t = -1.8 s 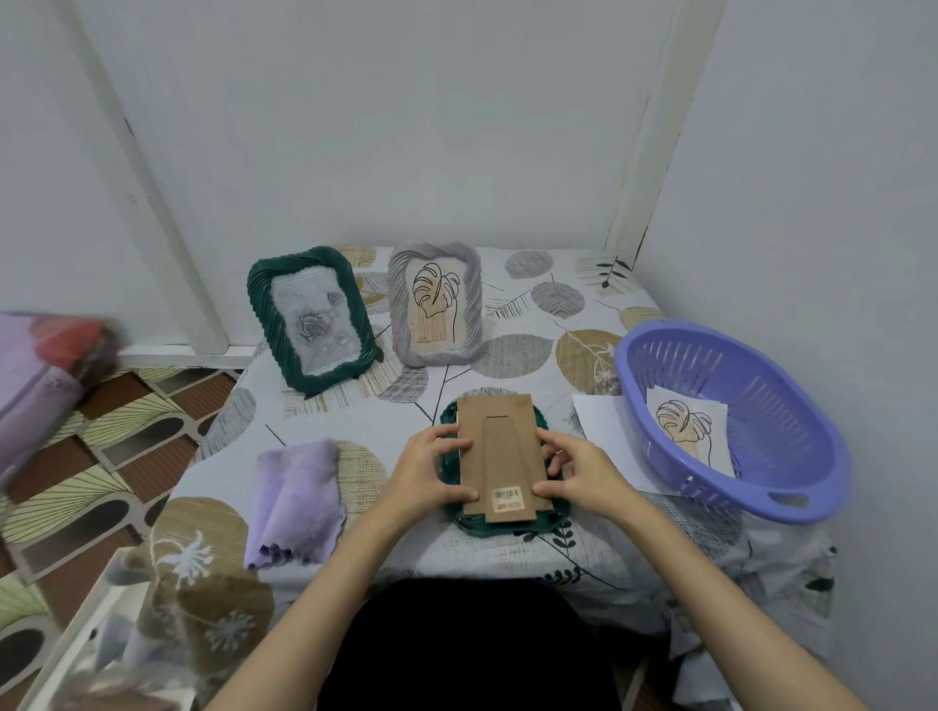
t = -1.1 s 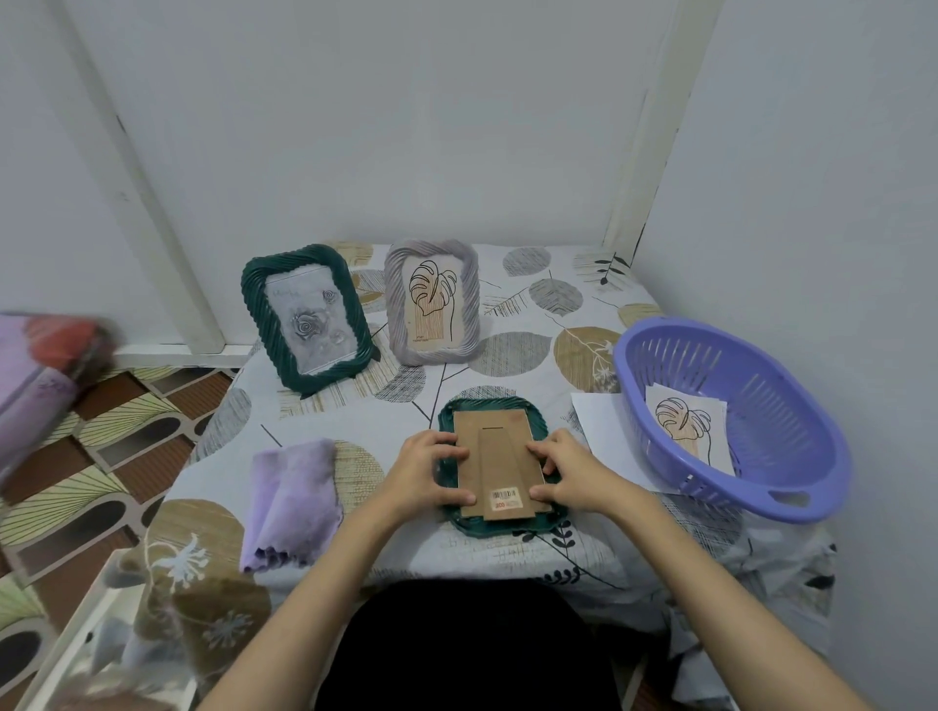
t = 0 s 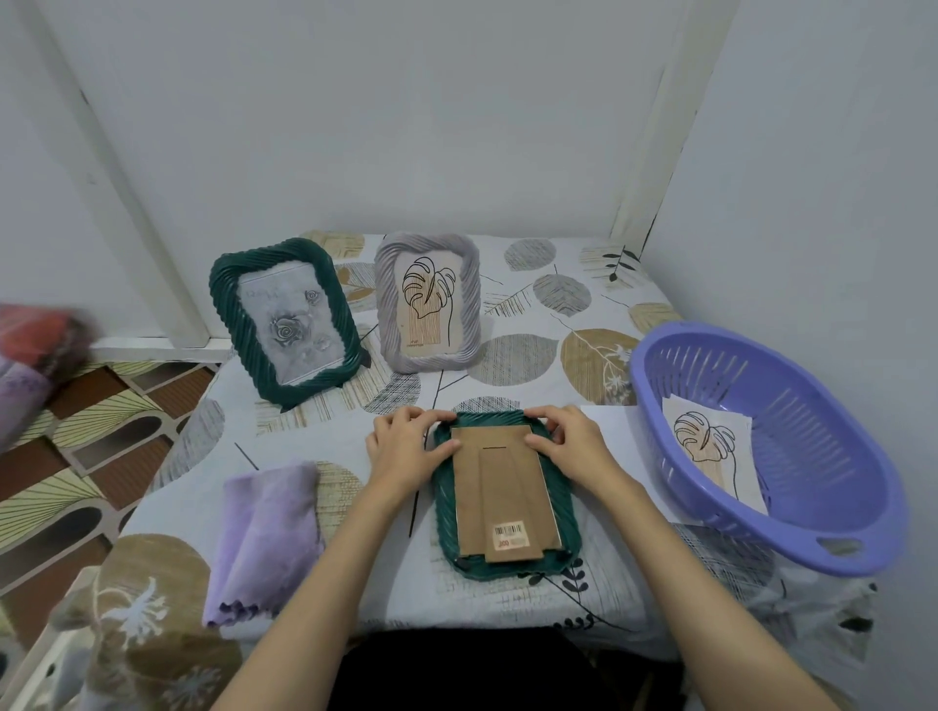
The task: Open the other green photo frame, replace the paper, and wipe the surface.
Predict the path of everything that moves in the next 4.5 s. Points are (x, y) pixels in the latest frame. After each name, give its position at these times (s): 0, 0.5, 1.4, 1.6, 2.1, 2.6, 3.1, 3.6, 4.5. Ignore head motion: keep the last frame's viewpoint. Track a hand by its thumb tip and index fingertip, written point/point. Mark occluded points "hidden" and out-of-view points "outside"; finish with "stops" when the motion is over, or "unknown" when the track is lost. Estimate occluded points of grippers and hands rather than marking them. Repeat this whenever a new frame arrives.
green photo frame: (504, 493) (505, 493) (506, 519) (507, 524) (505, 527) (506, 531) (507, 536) (507, 540) (536, 587)
left hand: (460, 434)/(454, 410) (461, 435)/(454, 410) (474, 575)/(475, 510) (477, 574)/(476, 508) (474, 572)/(479, 508) (475, 556)/(468, 526) (470, 548)/(463, 493) (472, 550)/(464, 497) (500, 488)/(472, 444)
right hand: (526, 432)/(524, 408) (527, 436)/(523, 414) (551, 552)/(542, 524) (553, 560)/(542, 531) (555, 556)/(544, 533) (557, 549)/(552, 544) (554, 538)/(546, 498) (554, 537)/(546, 513) (547, 466)/(565, 412)

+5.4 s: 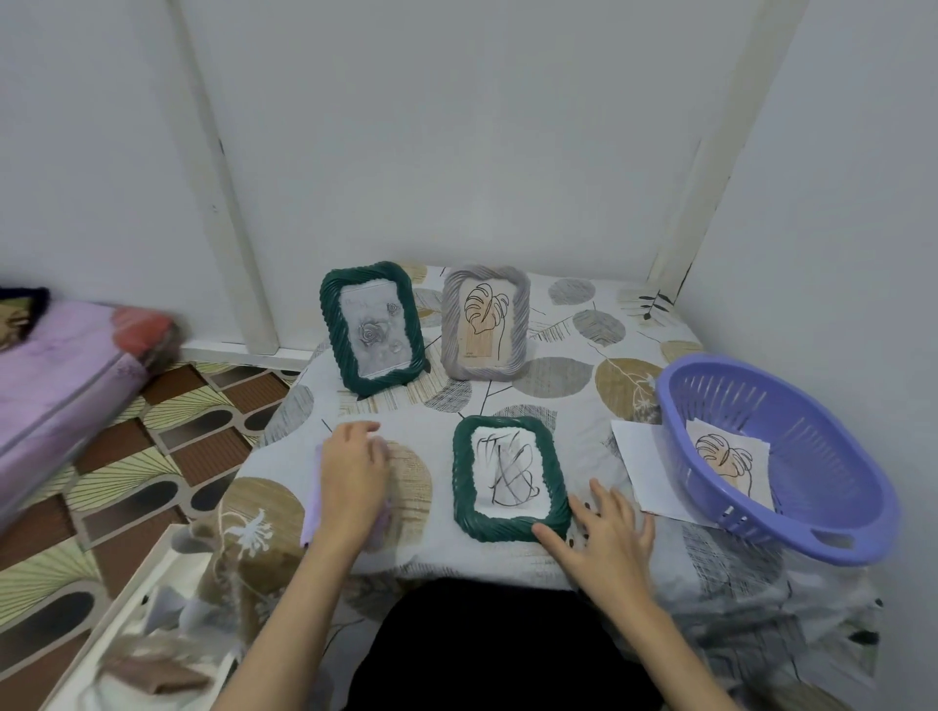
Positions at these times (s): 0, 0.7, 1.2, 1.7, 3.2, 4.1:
green photo frame: (509, 476) (509, 476) (509, 476) (505, 455) (494, 455) (495, 460)
lilac cleaning cloth: (325, 501) (430, 457) (492, 455) (532, 492) (499, 440) (491, 436)
left hand: (376, 438)/(372, 424) (421, 419)/(430, 414) (492, 422)/(471, 407) (487, 458)/(468, 421) (482, 526)/(468, 424) (482, 522)/(467, 423)
right hand: (537, 528)/(566, 488) (475, 446)/(484, 420) (499, 431)/(499, 423) (538, 462)/(530, 428) (519, 454)/(503, 432) (499, 476)/(480, 451)

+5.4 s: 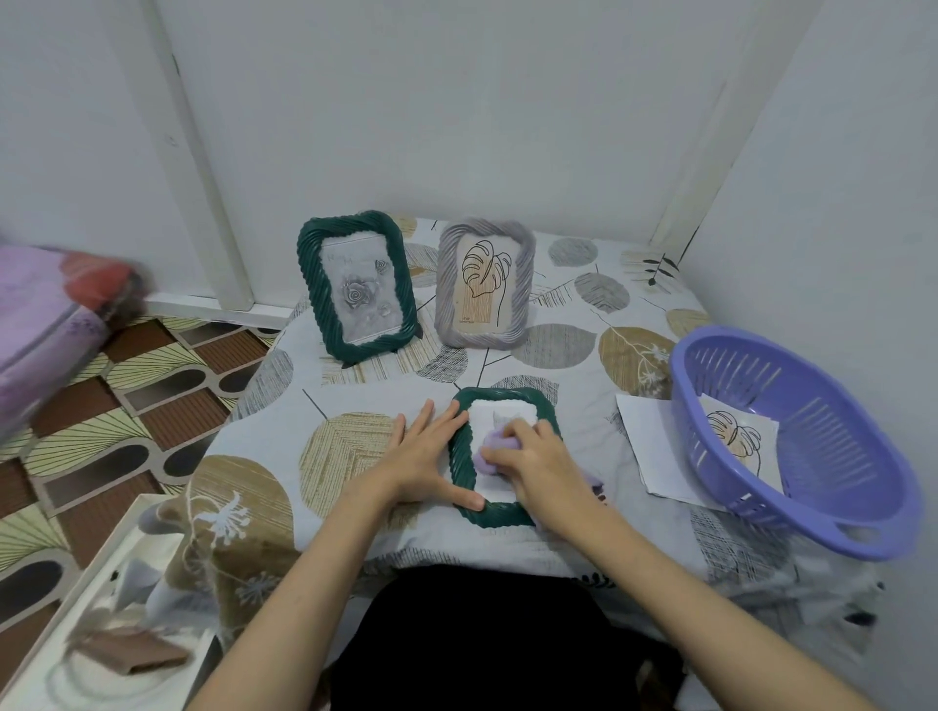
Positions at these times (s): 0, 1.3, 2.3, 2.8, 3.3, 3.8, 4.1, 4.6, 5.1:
green photo frame: (507, 456) (512, 456) (507, 461) (508, 455) (509, 439) (555, 411) (579, 391) (622, 301) (620, 309)
lilac cleaning cloth: (498, 449) (560, 427) (419, 404) (372, 480) (342, 444) stops
left hand: (484, 504)/(468, 408) (486, 507)/(470, 407) (415, 365)/(416, 378) (391, 417)/(381, 379) (476, 407)/(443, 356) (510, 410)/(497, 331) (533, 389)/(531, 307) (578, 303)/(595, 236) (577, 312)/(588, 251)
right hand: (507, 471)/(488, 467) (549, 408)/(565, 415) (480, 397)/(483, 379) (549, 444)/(558, 458) (546, 427)/(559, 413) (590, 412)/(620, 349) (615, 381)/(662, 304) (662, 311)/(675, 249) (658, 318)/(667, 257)

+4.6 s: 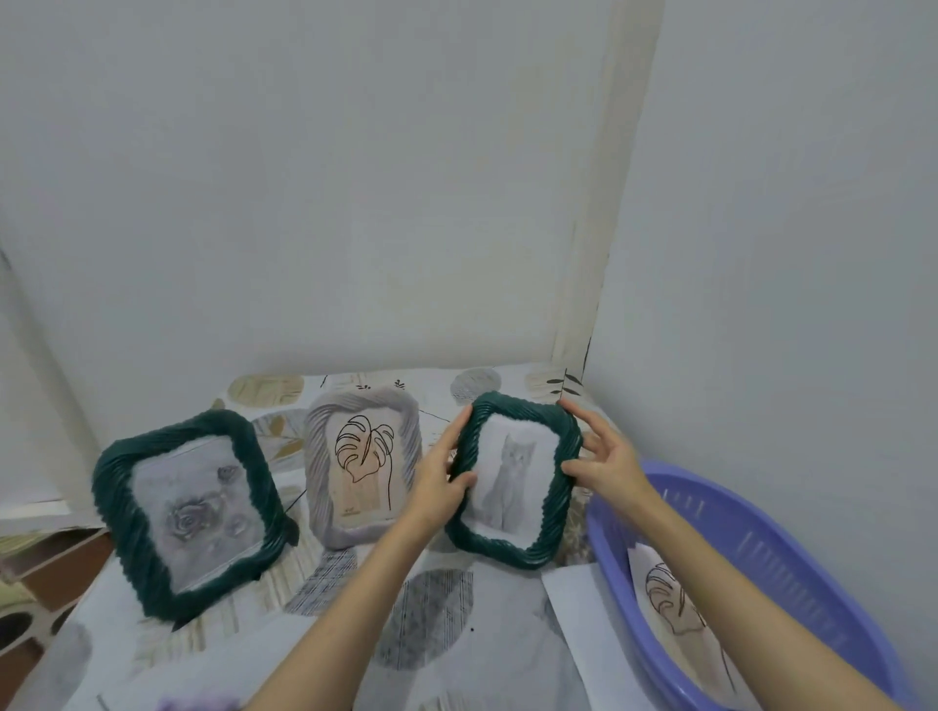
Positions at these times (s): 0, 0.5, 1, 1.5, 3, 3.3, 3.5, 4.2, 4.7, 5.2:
green photo frame: (513, 478) (517, 480) (516, 473) (519, 467) (561, 499) stops
purple plastic basket: (747, 601) (747, 601) (747, 601) (747, 601) (788, 537) (803, 554) (797, 576) (724, 631) (799, 687) (799, 687)
stack of white paper prints: (598, 638) (598, 638) (598, 638) (598, 638) (635, 651) (645, 653) (645, 653) (502, 573) (585, 578) (569, 598)
left hand: (472, 473)/(473, 401) (476, 480)/(472, 414) (475, 472)/(470, 409) (478, 469)/(470, 408) (624, 650)/(571, 573) (638, 672)/(601, 578) (627, 673)/(611, 588) (488, 590)/(476, 508) (567, 607)/(520, 469) (518, 518)/(541, 535)
right hand: (565, 468)/(559, 401) (564, 471)/(556, 403) (548, 468)/(538, 406) (547, 459)/(550, 388) (914, 613)/(882, 539) (929, 637)/(897, 557) (928, 649)/(889, 565) (847, 645)/(777, 575) (620, 549)/(620, 509) (577, 559)/(587, 500)

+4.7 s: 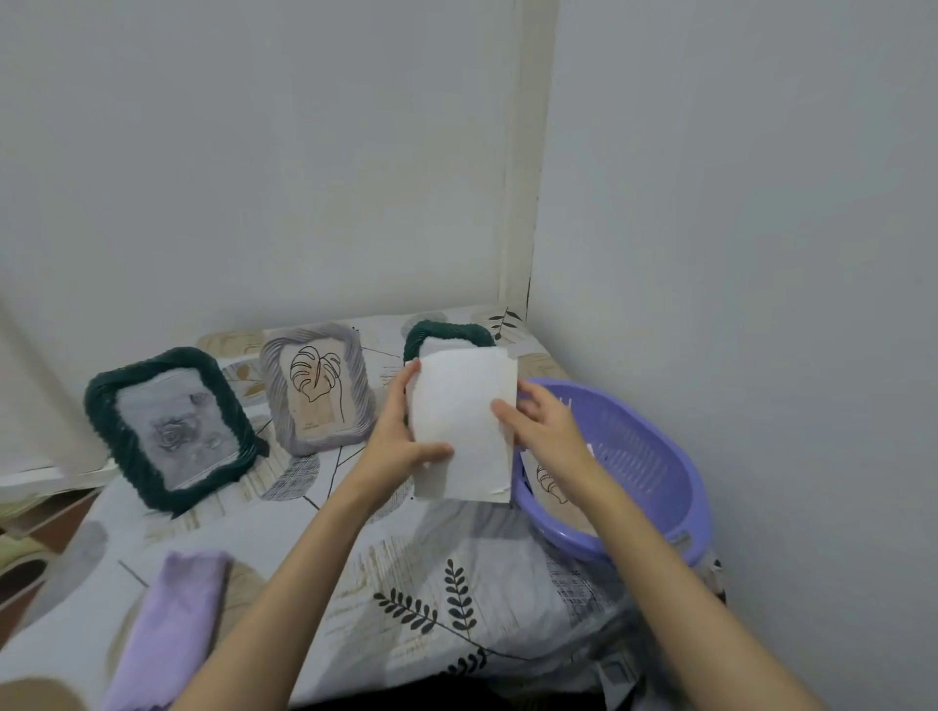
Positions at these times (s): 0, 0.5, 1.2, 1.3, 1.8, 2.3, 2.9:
stack of white paper prints: (463, 424) (447, 433) (569, 451) (576, 471) (579, 484) stops
left hand: (458, 450)/(424, 362) (420, 393)/(442, 407) (543, 448)/(524, 430) (543, 458)/(524, 442) (533, 436)/(531, 416) (514, 451)/(504, 427) (236, 555)/(243, 534)
right hand: (494, 406)/(500, 384) (459, 413)/(470, 375) (600, 444)/(593, 414) (605, 456)/(594, 429) (638, 441)/(617, 416) (692, 464)/(678, 442) (365, 544)/(348, 524)

